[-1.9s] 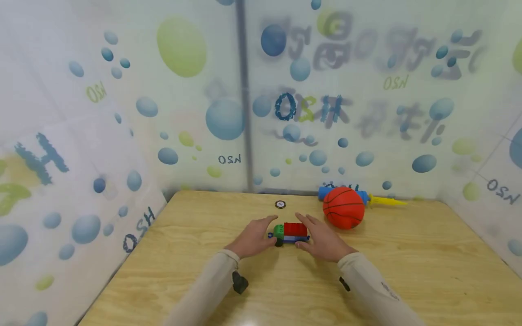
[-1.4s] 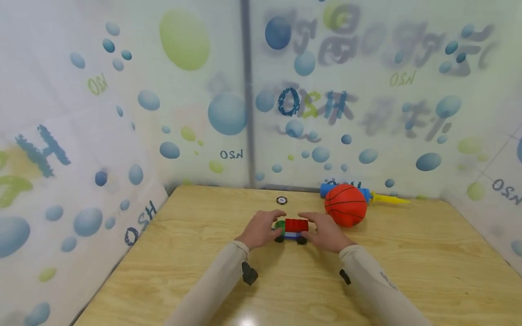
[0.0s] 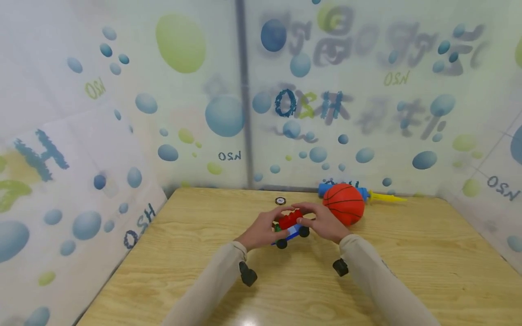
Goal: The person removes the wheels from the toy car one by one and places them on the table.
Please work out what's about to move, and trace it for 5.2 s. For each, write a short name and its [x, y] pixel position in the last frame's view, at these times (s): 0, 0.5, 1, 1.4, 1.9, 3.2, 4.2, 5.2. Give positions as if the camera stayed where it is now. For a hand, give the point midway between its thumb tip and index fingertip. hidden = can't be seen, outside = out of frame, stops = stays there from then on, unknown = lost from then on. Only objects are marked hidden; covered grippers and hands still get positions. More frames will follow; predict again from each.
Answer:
red, green and blue toy car: [290, 225] [289, 230] [288, 229] [286, 225] [287, 226] [280, 227] [274, 223] [271, 218]
black toy wheel: [304, 232] [304, 227] [302, 226] [299, 218] [299, 218] [303, 225] [298, 229] [290, 220]
black toy wheel: [281, 244] [288, 248] [288, 248] [289, 244] [291, 244] [279, 244] [273, 240] [269, 236]
left hand: [288, 220] [293, 220] [290, 219] [287, 215] [288, 215] [283, 213] [275, 209] [272, 207]
right hand: [290, 213] [288, 208] [287, 208] [294, 214] [290, 218] [295, 228] [291, 231] [285, 223]

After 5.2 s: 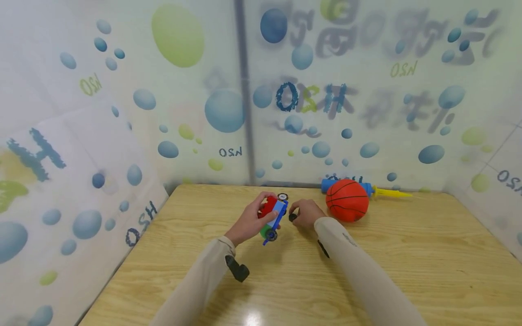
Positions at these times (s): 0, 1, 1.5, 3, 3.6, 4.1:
black toy wheel: [271, 235] [279, 230] [279, 229] [282, 232] [281, 233] [287, 235]
right hand: [288, 220] [281, 223] [273, 230] [273, 236] [273, 239] [280, 237]

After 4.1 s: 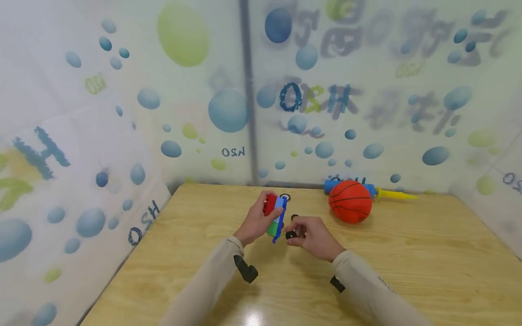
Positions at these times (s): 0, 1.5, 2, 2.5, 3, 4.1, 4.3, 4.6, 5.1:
black toy wheel: [290, 235] [307, 217] [305, 218] [304, 218] [304, 217] [304, 217] [304, 217] hidden hidden
right hand: [283, 238] [302, 219] [300, 221] [299, 219] [299, 216] [284, 216] [282, 218] [277, 222] [274, 224]

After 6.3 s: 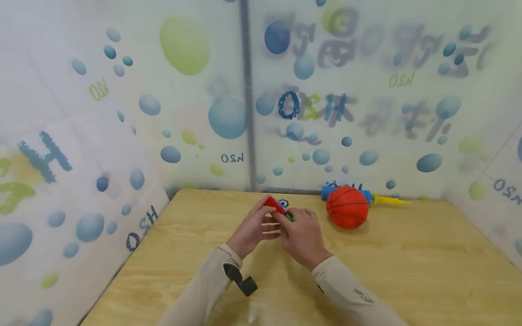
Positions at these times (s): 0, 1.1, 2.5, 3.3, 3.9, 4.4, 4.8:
red, green and blue toy car: [281, 211] [288, 233] [284, 231] [283, 240] [277, 228] [273, 232] [273, 233]
black toy wheel: hidden [302, 231] [296, 215] [299, 226] [307, 222] [311, 229] [312, 224]
black toy wheel: hidden [285, 252] [289, 246] [286, 256] [278, 242] [273, 245] [275, 247]
left hand: [268, 202] [290, 222] [286, 216] [289, 224] [279, 214] [273, 214] [274, 215]
right hand: [273, 222] [285, 215] [288, 215] [289, 229] [296, 225] [305, 232] [307, 227]

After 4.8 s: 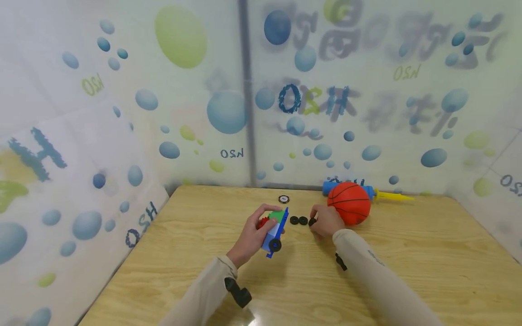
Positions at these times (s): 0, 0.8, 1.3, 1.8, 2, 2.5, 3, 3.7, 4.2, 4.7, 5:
black toy wheel: [275, 245] [277, 242] [278, 240] [283, 238] [283, 237] [284, 236] [284, 237] [288, 243] [301, 232] [321, 232] [323, 235]
right hand: [307, 224] [310, 222] [310, 209] [296, 220] [289, 227] [277, 237] [276, 240] [278, 246] [291, 235] [315, 234] [317, 237]

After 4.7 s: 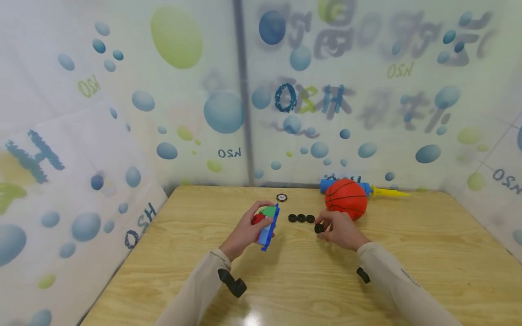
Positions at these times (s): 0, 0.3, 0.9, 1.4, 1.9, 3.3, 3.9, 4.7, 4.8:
red, green and blue toy car: [266, 225] [268, 227] [267, 229] [266, 228] [265, 229] [278, 237] [281, 242] [290, 232] [290, 232]
black toy wheel: [319, 229] [321, 232] [321, 226] [322, 226] [321, 220] hidden [319, 217] hidden hidden
left hand: [268, 211] [270, 212] [270, 214] [268, 214] [268, 214] [278, 224] [281, 234] [273, 229] [274, 230]
right hand: [312, 231] [315, 234] [314, 228] [317, 227] [320, 225] [285, 223] [282, 236] [293, 227] [294, 226]

